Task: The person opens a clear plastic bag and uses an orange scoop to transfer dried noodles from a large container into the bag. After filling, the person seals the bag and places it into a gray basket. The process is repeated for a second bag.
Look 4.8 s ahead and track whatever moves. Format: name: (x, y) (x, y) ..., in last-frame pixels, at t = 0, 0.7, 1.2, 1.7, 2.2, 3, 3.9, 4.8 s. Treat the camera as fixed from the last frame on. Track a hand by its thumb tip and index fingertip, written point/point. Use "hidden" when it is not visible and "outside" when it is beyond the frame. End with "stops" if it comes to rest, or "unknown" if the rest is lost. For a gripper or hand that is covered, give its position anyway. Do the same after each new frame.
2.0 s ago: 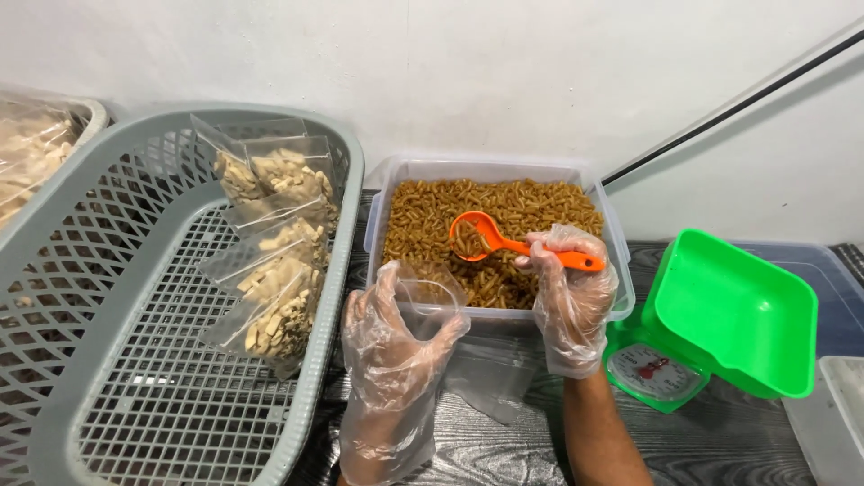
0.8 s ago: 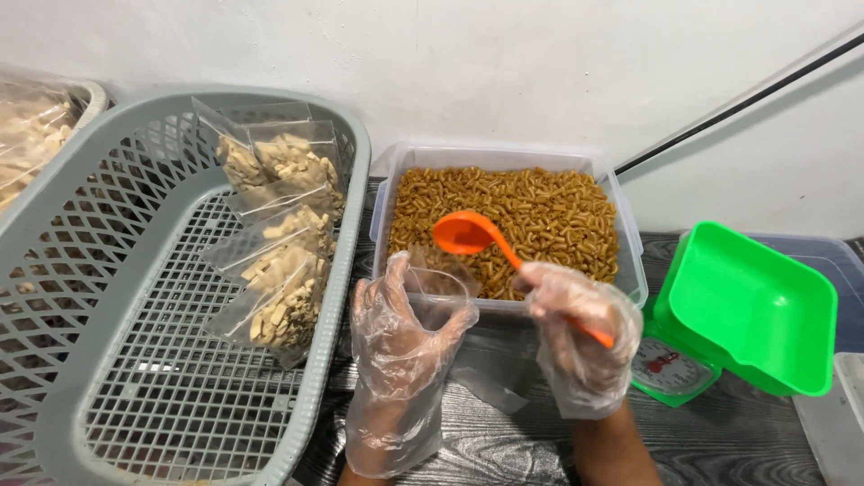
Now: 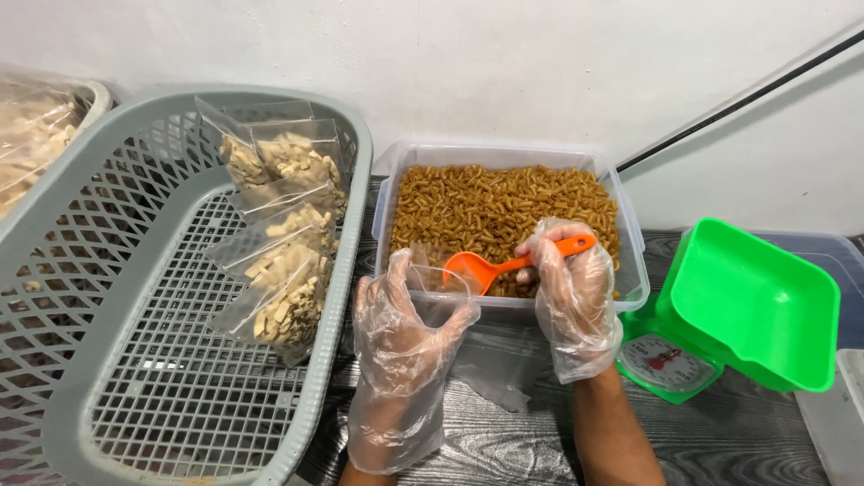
orange plastic scoop: (505, 266) (514, 259) (542, 222) (512, 253) (502, 265) (526, 243) (536, 210) (520, 251)
right hand: (538, 241)/(545, 243) (550, 298)/(566, 284) (570, 268)/(564, 259) (539, 250)/(531, 259) (534, 236)/(537, 248) (564, 242)/(574, 251) (549, 235)/(540, 223) (578, 279)/(570, 272)

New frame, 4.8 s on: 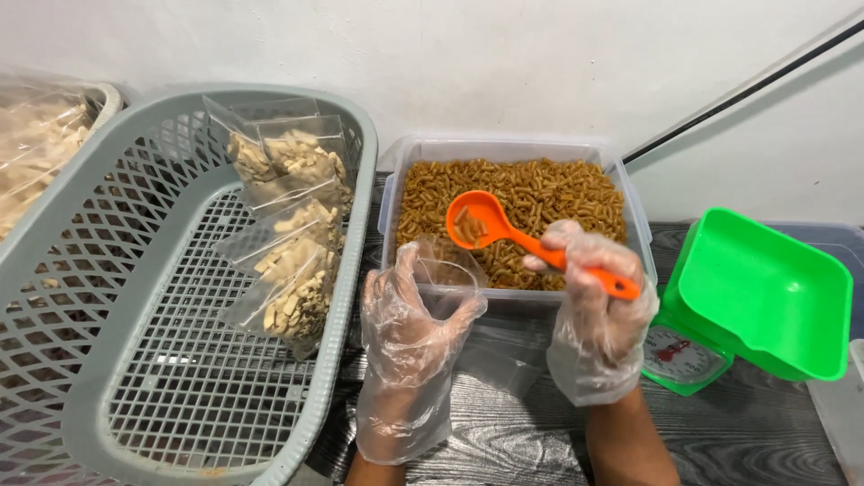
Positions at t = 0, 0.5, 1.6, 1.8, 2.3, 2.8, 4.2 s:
orange plastic scoop: (524, 240) (533, 226) (506, 254) (524, 241) (496, 257) (552, 225) (514, 246)
right hand: (582, 267)/(574, 261) (575, 273)/(562, 256) (553, 224)/(552, 236) (588, 222)/(583, 231) (552, 314)/(541, 297) (577, 253)/(564, 240) (568, 278)/(567, 263)

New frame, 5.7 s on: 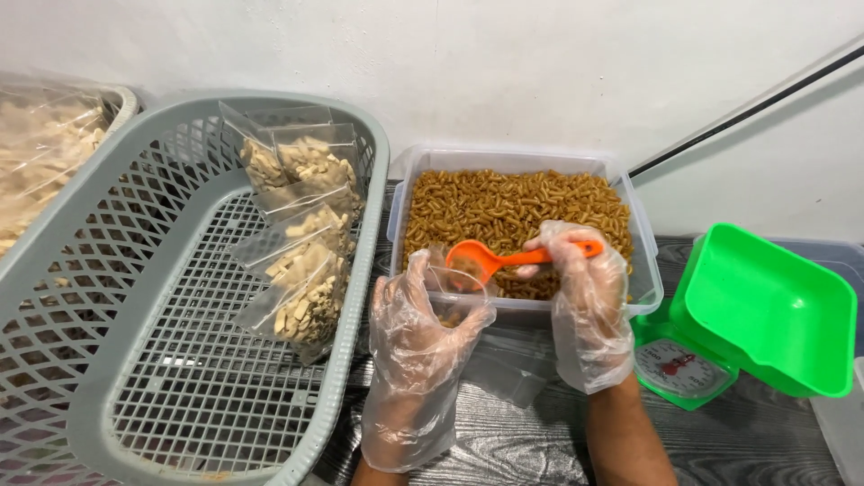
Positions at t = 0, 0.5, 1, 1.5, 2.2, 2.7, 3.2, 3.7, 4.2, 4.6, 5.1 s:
orange plastic scoop: (510, 261) (539, 252) (510, 263) (538, 237) (513, 266) (540, 248) (546, 242) (534, 283) (488, 271) (527, 249) (517, 264)
right hand: (556, 242)/(550, 247) (606, 270)/(597, 261) (577, 327)/(557, 307) (556, 243)/(543, 247) (562, 234)/(551, 242) (605, 286)/(596, 267) (601, 295)/(585, 278) (562, 275)/(552, 288) (525, 250)/(516, 255) (583, 239)/(574, 243) (581, 326)/(563, 306)

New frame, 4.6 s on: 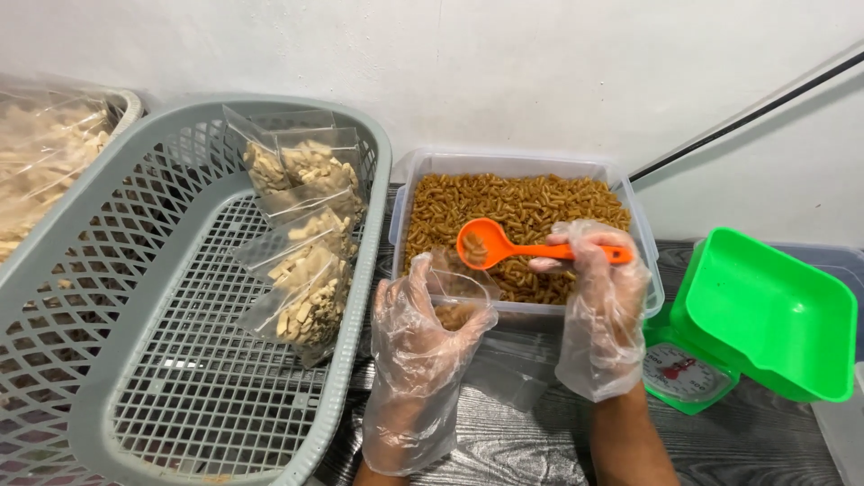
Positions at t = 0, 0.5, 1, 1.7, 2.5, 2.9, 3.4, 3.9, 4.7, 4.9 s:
orange plastic scoop: (529, 251) (519, 266) (579, 235) (524, 270) (517, 273) (530, 251) (513, 255) (508, 273) (521, 268) (533, 254)
right hand: (585, 241)/(575, 245) (583, 327)/(565, 308) (600, 245)/(588, 253) (573, 232)/(576, 244) (570, 319)/(564, 304) (587, 307)/(580, 301) (541, 258)/(530, 271) (544, 246)/(536, 252) (580, 319)/(571, 305) (592, 309)/(580, 296)

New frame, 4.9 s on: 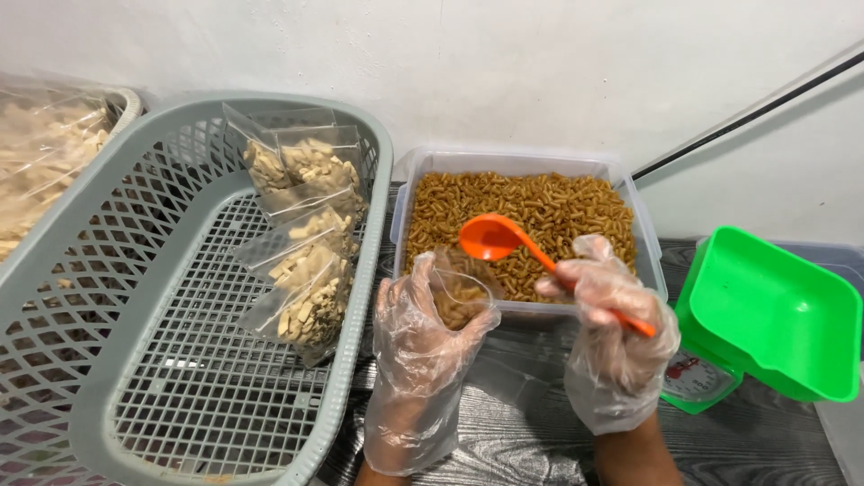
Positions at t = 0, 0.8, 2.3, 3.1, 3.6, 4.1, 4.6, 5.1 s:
orange plastic scoop: (536, 252) (516, 273) (526, 243) (546, 276) stops
clear plastic zip bag for noodles: (460, 297) (460, 297) (461, 298) (518, 380) (506, 423) (509, 405) (512, 413) (510, 416)
left hand: (496, 312)/(428, 254) (498, 313)/(428, 255) (492, 304)/(431, 263) (535, 412)/(497, 326) (528, 482)/(486, 400) (461, 433)/(456, 427) (470, 450)/(461, 432) (457, 449)/(454, 417)
right hand: (596, 309)/(584, 295) (549, 247)/(546, 257) (531, 286)/(520, 279) (520, 404)/(506, 387) (551, 405)/(543, 417) (615, 376)/(548, 391) (594, 384)/(551, 411) (605, 393)/(562, 416)

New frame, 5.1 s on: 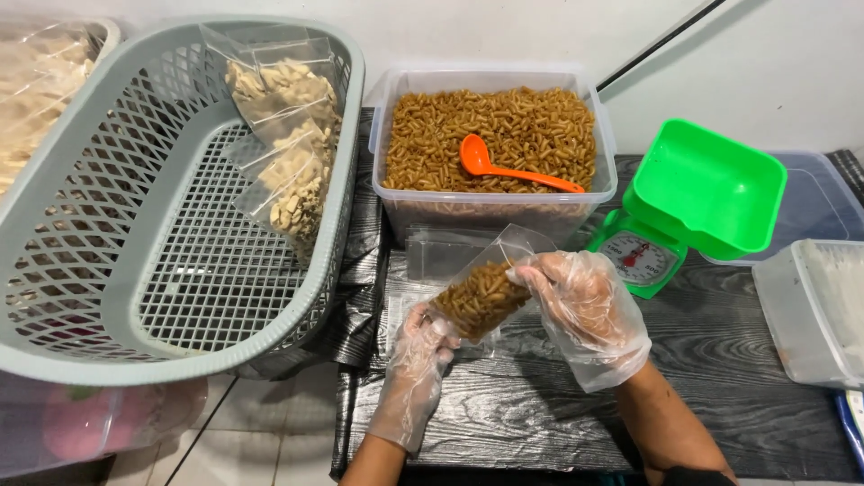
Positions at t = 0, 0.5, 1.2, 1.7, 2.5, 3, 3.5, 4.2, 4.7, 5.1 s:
clear plastic zip bag for noodles: (482, 293) (481, 293) (485, 290) (506, 284) (512, 290) (509, 285) (504, 259) (488, 231) (488, 229) (497, 231)
left hand: (439, 325)/(437, 305) (436, 325)/(424, 301) (446, 317)/(432, 296) (459, 304)/(448, 279) (530, 324)/(513, 277) (539, 304)/(522, 272) (513, 237)/(517, 244) (530, 175)/(495, 198) (517, 186)/(500, 189) (521, 212)/(516, 191)
right hand: (563, 267)/(522, 280) (539, 267)/(527, 259) (535, 274)/(529, 270) (507, 276)/(520, 281) (519, 322)/(517, 256) (493, 306)/(493, 268) (472, 240)/(468, 246) (485, 190)/(475, 193) (482, 187)/(470, 193) (466, 213)/(463, 214)

